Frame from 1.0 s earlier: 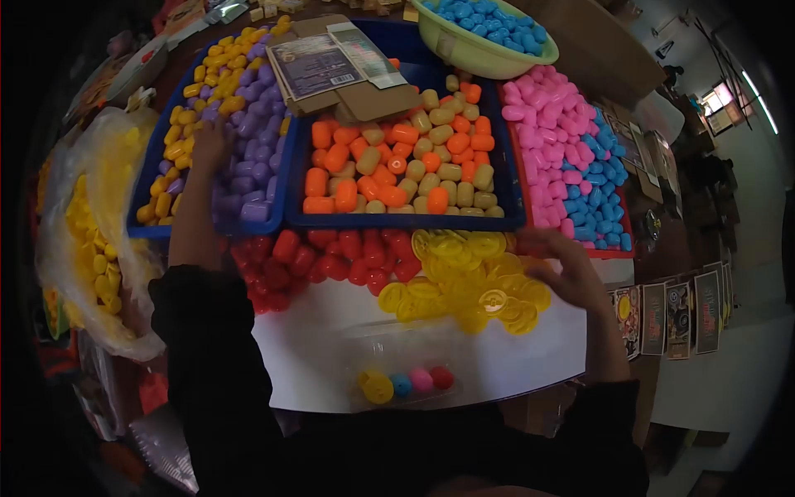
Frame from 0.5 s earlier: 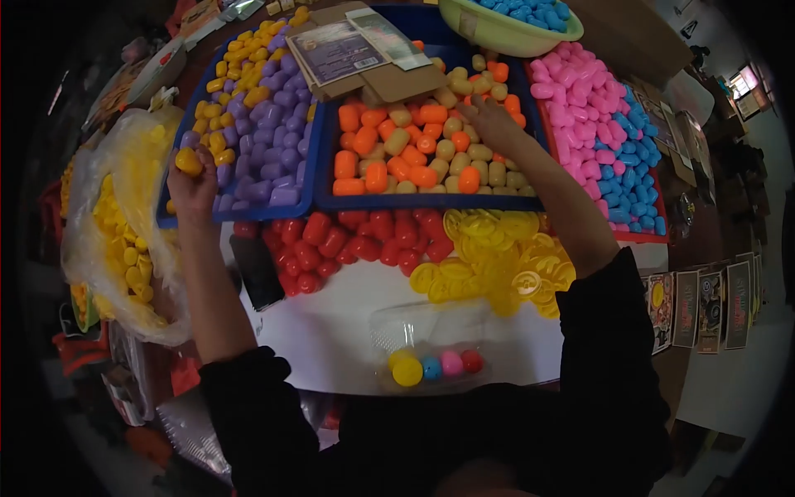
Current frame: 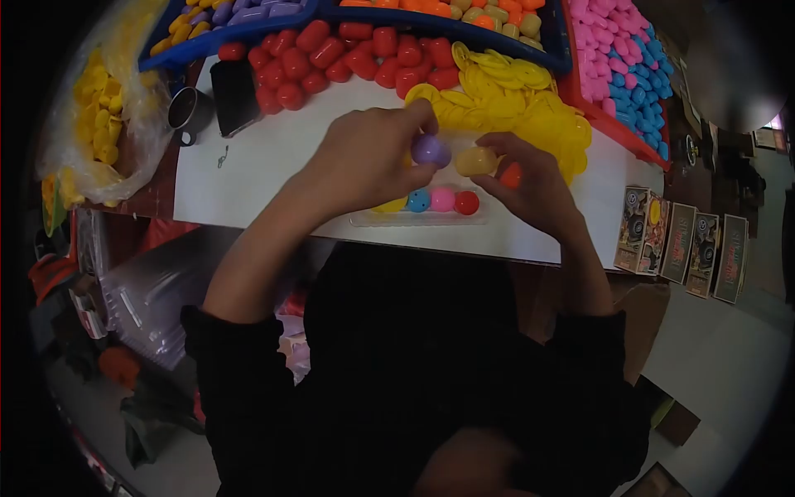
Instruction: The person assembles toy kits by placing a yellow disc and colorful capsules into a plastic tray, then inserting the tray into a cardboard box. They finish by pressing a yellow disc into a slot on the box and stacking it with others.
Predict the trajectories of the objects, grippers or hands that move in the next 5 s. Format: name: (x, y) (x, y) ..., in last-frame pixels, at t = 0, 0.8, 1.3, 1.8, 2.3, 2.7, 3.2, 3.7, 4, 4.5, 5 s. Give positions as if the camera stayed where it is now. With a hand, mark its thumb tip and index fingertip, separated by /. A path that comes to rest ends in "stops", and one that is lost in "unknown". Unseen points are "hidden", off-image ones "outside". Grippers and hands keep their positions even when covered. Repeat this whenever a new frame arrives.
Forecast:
clear plastic tray: (419, 206) (419, 206) (374, 174) (369, 176) (369, 176) (369, 176) (369, 176) (369, 176) (369, 176) (369, 176) (387, 192)
yellow capsule: (232, 32) (390, 160) stops
purple capsule: (429, 150) (374, 183) stops
tan capsule: (475, 160) (400, 184) stops
orange capsule: (509, 175) (427, 181) stops
printed cardboard box: outside outside outside outside (636, 20) (627, 231) (612, 254) (581, 240) (700, 271) (583, 265) (522, 228)
left hand: (425, 156)/(426, 126) (430, 177)/(426, 146) (336, 193)/(330, 174) (51, 260)/(42, 240) (541, 78)/outside (561, 225)/(613, 145) (553, 282)/(595, 222) (549, 280)/(561, 244) (540, 236)/(535, 141) (516, 278)/(539, 279) (357, 223)/(412, 128)
right hand: (481, 177)/(486, 140) (467, 225)/(479, 182) (475, 192)/(477, 134) outside (640, 152)/(647, 115) (618, 224)/(667, 195) (585, 287)/(621, 262) (553, 293)/(604, 212) (646, 298)/(715, 250) (531, 306)/(567, 266) (478, 237)/(472, 233)

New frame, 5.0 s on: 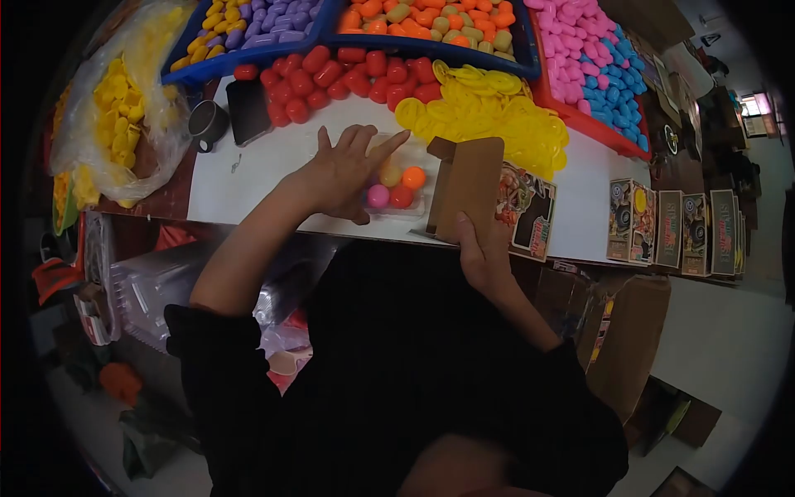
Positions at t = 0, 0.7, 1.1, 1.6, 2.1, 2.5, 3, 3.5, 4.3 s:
clear plastic tray: (380, 185) (344, 191) (347, 189) hidden hidden hidden hidden hidden hidden
printed cardboard box: (497, 203) (438, 191) (442, 189) (419, 208) (418, 214) (414, 212) (409, 202) (420, 186) (438, 195)
yellow plastic disc: hidden hidden hidden hidden hidden hidden (413, 110) (456, 190) (435, 211)
left hand: (355, 217)/(399, 130) (343, 176)/(330, 118) (315, 207)/(319, 205) (380, 205)/(401, 202) (387, 190)/(402, 183) (337, 175)/(343, 165) (407, 256)/(415, 217) (415, 235)/(432, 187) (417, 218)/(412, 191)
right hand: (460, 218)/(456, 218) (407, 216)/(400, 216) (408, 217)/(400, 218) (418, 266)/(422, 199) (433, 264)/(430, 201) (454, 178)/(454, 152) (410, 107)/(424, 100) (464, 205)/(466, 181) (449, 225)/(446, 205)

